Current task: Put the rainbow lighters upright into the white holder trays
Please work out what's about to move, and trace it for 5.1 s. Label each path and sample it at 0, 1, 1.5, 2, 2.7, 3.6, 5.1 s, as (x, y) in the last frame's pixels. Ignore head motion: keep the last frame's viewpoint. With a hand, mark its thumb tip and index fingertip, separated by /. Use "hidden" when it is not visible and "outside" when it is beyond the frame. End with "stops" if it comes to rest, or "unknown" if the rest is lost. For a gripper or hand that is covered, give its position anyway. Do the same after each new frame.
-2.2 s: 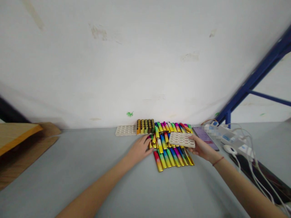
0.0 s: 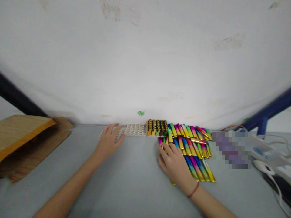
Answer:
white holder tray: (114, 131) (114, 130) (114, 130) (114, 130) (116, 130) (119, 146) (156, 164)
red-topped rainbow lighter: (171, 168) (171, 168) (171, 168) (171, 168) hidden (163, 163) hidden
left hand: (124, 135)/(124, 127) (133, 148)/(138, 141) (145, 161)/(149, 152) (145, 162)/(148, 152) (115, 139)/(115, 130) (119, 150)/(118, 139) (146, 174)/(145, 152)
right hand: (161, 156)/(158, 148) (151, 176)/(145, 169) (150, 174)/(146, 164) (151, 176)/(147, 167) (156, 175)/(157, 177) (164, 169)/(160, 162) unknown

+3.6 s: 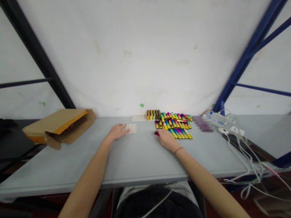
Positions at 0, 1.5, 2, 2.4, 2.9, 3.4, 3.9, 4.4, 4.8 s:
white holder tray: (128, 128) (154, 135) (154, 135) (153, 135) (153, 135) (153, 135) (143, 132) stops
red-topped rainbow lighter: (158, 134) hidden hidden (149, 125) (147, 128) (135, 125) stops
left hand: (129, 129)/(126, 125) (148, 141)/(146, 130) (147, 143)/(146, 131) (148, 143)/(147, 131) (148, 143)/(147, 131) (147, 143)/(146, 131) (136, 141)/(134, 129) stops

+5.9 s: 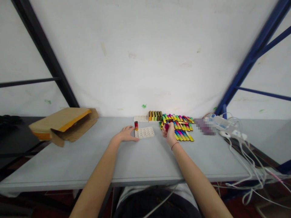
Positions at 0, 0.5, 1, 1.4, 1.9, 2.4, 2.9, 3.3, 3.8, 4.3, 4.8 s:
white holder tray: (145, 133) (145, 132) (145, 132) (146, 132) (152, 133) stops
magenta-topped rainbow lighter: (166, 128) (166, 128) (165, 127) (165, 127) (159, 124) (150, 128) (148, 129) (145, 131) stops
green-topped rainbow lighter: (169, 136) (169, 136) (169, 136) (169, 136) (169, 136) (169, 136) (169, 136) (167, 135) (168, 133) (169, 130) (171, 127)
left hand: (138, 140)/(134, 129) (139, 140)/(135, 129) (139, 140)/(135, 129) (141, 139)/(137, 129) (147, 140)/(144, 129) (150, 143)/(148, 131) (150, 143)/(147, 131) (147, 143)/(145, 131) stops

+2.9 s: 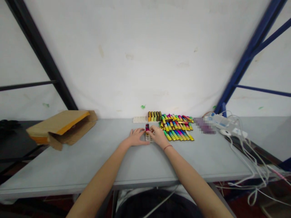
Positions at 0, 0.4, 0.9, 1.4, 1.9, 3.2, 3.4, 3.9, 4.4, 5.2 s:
green-topped rainbow lighter: (168, 136) (167, 135) (168, 133) (169, 130) (170, 127) (161, 127) (155, 128) (147, 133) stops
right hand: (147, 132)/(149, 132) (166, 131)/(166, 132) (166, 133)/(164, 133) unknown

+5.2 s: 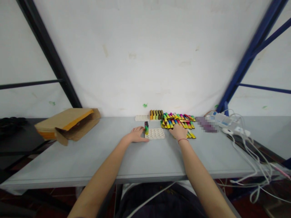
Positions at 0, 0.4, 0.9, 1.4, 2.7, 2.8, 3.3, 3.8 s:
blue-topped rainbow lighter: (169, 133) (167, 132) (169, 123) (175, 123) (174, 123) (170, 122) (150, 129) (147, 132)
right hand: (171, 129)/(173, 129) (167, 134)/(168, 134) (165, 120)/(165, 123) (176, 117)/(175, 125) (176, 116)/(173, 124) (170, 115)/(168, 123) (151, 130)/(150, 127) (149, 131)/(148, 128)

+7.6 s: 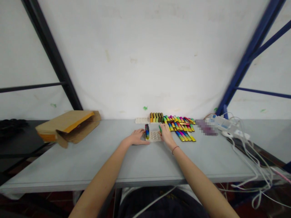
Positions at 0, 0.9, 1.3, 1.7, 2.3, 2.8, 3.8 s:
blue-topped rainbow lighter: (180, 136) (180, 136) (180, 136) (176, 133) (171, 129) (169, 123) hidden

